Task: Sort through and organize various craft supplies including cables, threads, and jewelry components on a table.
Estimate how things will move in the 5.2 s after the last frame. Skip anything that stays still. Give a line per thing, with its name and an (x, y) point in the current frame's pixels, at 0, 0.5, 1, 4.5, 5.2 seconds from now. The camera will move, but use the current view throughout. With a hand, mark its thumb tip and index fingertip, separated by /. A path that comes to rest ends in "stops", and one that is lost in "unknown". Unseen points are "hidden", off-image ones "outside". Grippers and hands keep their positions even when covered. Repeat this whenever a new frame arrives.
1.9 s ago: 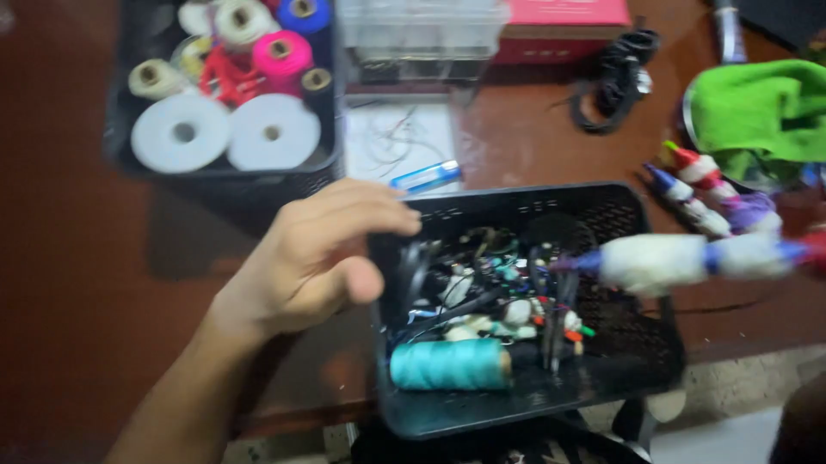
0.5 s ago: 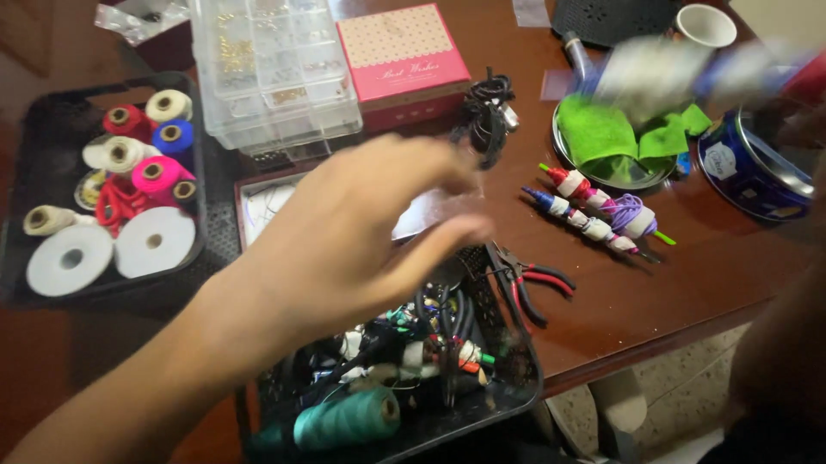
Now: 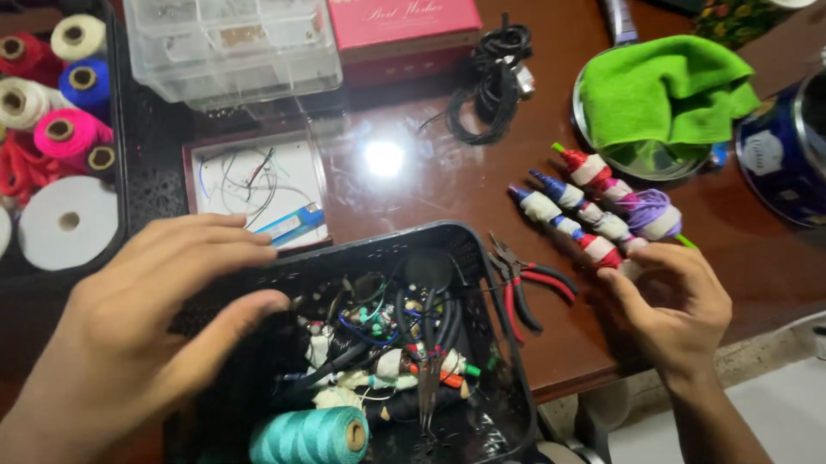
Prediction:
purple pen wrapped with white, blue and red thread: (583, 240) (512, 263) stops
short teal cord: (372, 313) (372, 313) hidden outside outside
left hand: (272, 310)/(258, 257) outside/(214, 264) outside/(221, 278) outside outside
right hand: (609, 272)/(638, 258) (626, 313)/(629, 286) (364, 354)/(383, 303) (325, 335)/(307, 301) (302, 336)/(260, 324)

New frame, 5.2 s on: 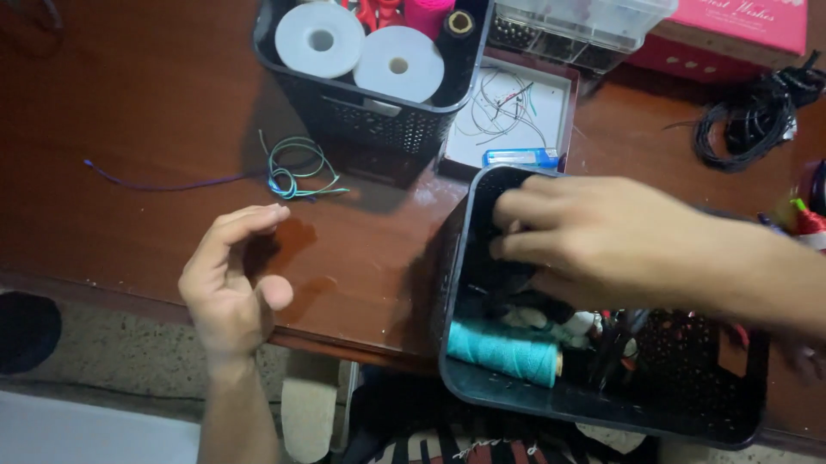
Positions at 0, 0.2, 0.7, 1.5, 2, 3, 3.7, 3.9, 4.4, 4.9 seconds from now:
coiled flat black cord: (497, 264) (533, 260) (732, 173) outside outside outside outside outside (803, 98) (699, 57)
left hand: (293, 293)/(277, 215) (282, 289)/(278, 220) (492, 327)/(469, 209) outside outside unknown
right hand: (545, 277)/(506, 249) (596, 274)/(558, 240) (796, 199)/(782, 155) outside outside (705, 109)/(653, 128) outside outside outside (786, 47)/(760, 20)

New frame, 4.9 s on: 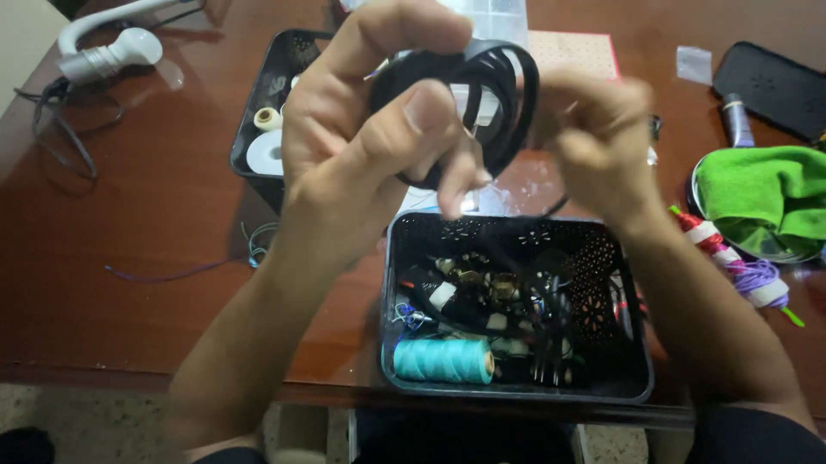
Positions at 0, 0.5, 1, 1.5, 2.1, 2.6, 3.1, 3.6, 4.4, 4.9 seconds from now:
coiled flat black cord: (454, 110) (498, 32) (491, 68) (520, 73) (519, 122) (515, 101) (522, 79) (529, 100) (539, 102) (545, 112)
left hand: (422, 100)/(448, 53) (504, 54)/outside (520, 46)/outside (566, 180)/(622, 75) (537, 144)/(537, 58) (544, 82)/(522, 10) (512, 59)/(534, 1) (500, 69)/(550, 25) (575, 172)/(589, 14) (566, 106)/(569, 27)
right hand: (544, 98)/(522, 87) (559, 87)/(550, 100) (576, 76)/(566, 81) (595, 167)/(554, 181) (648, 85)/(629, 66) (593, 92)/(589, 36) (619, 68)/(588, 19) (595, 62)/(630, 10) (595, 142)/(591, 85) (597, 97)/(613, 76)

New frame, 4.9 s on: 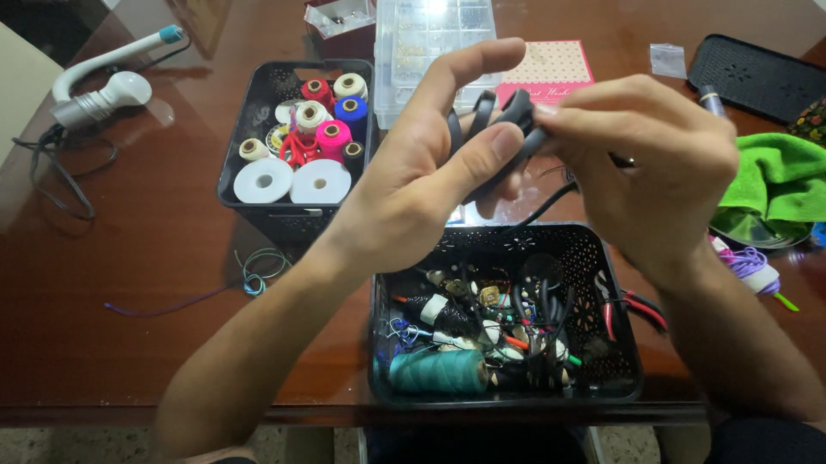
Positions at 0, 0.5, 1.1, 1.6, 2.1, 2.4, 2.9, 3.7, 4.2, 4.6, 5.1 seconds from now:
coiled flat black cord: (496, 139) (476, 98) (465, 94) (516, 105) (527, 105) (560, 94) (518, 186) (533, 187) (524, 189) (529, 186) (524, 199)
left hand: (508, 136)/(509, 61) (501, 112)/(477, 31) (459, 93)/(454, 35) (516, 130)/(515, 64) (499, 145)/(519, 77) (520, 205)/(510, 90) (502, 212)/(511, 133) (523, 178)/(551, 139) (522, 185)/(539, 137) (495, 152)/(531, 135) (486, 162)/(520, 151)
right hand: (543, 122)/(554, 103) (497, 162)/(511, 146) (486, 200)/(482, 187) (503, 195)/(516, 182) (520, 147)/(564, 107) (560, 125)/(581, 103) (549, 207)/(545, 174) (570, 189)/(543, 156) (546, 195)/(534, 168) (548, 167)/(559, 147) (546, 188)/(557, 168)

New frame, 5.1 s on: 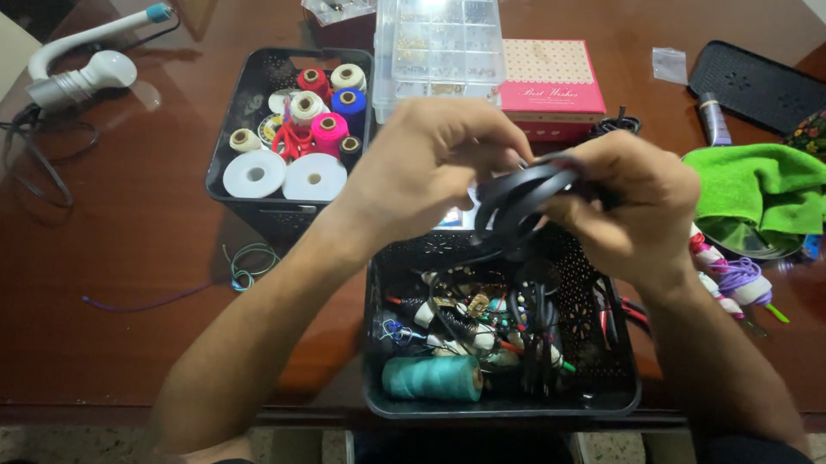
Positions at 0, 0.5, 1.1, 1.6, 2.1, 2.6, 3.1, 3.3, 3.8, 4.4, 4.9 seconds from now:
coiled flat black cord: (527, 200) (511, 196) (502, 216) (437, 209) (441, 241) (497, 270) (521, 274) (529, 264) (525, 264) (444, 172) (480, 182)
left hand: (489, 162)/(525, 152) (488, 147)/(516, 143) (480, 202)/(506, 180) (417, 183)/(427, 175) (424, 226)/(457, 206) (479, 251)/(517, 194) (497, 255)/(540, 177) (514, 244)/(527, 178) (530, 271)/(570, 227) (452, 164)/(460, 132) (466, 162)/(480, 133)
right hand: (548, 190)/(560, 170) (532, 195)/(547, 170) (493, 246)/(521, 202) (556, 274)/(560, 250) (565, 275)/(563, 248) (518, 229)/(526, 195) (536, 218)/(555, 172) (526, 209)/(552, 172) (542, 193)/(550, 171) (503, 215)/(474, 177) (546, 280)/(528, 248)

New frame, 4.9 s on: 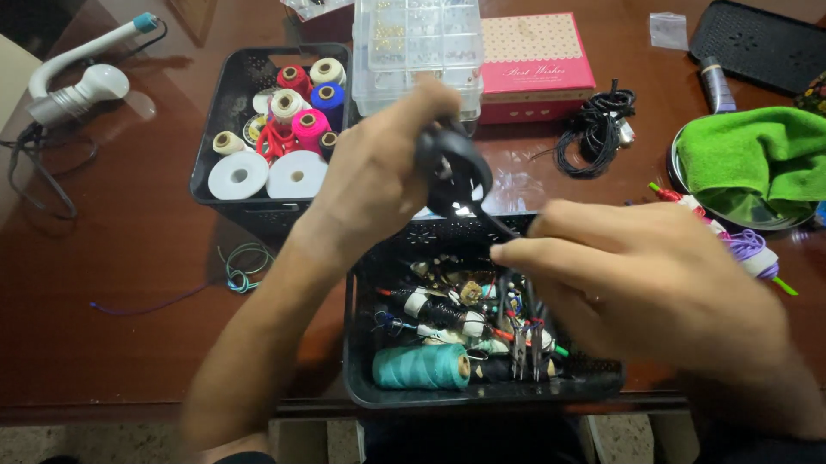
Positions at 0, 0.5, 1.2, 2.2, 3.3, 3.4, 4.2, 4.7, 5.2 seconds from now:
coiled flat black cord: (454, 170) (521, 231) (513, 242) (518, 229) (498, 282) (447, 235) (544, 243) (471, 191) (470, 132)
left hand: (441, 149)/(451, 118) (508, 204)/(519, 150) (513, 211)/(511, 155) (525, 207)/(563, 199) (550, 249)/(548, 103) (526, 209)/(500, 79) (569, 191)/(588, 85) (537, 143)/(569, 40) (482, 125)/(493, 73)
right hand: (529, 268)/(507, 237) (554, 164)/(603, 132) (522, 161)/(547, 143) (545, 184)/(561, 175) (559, 44)/(562, 43) (523, 85)/(524, 77) (556, 215)/(573, 169) (522, 163)/(503, 134) (569, 220)/(527, 177)

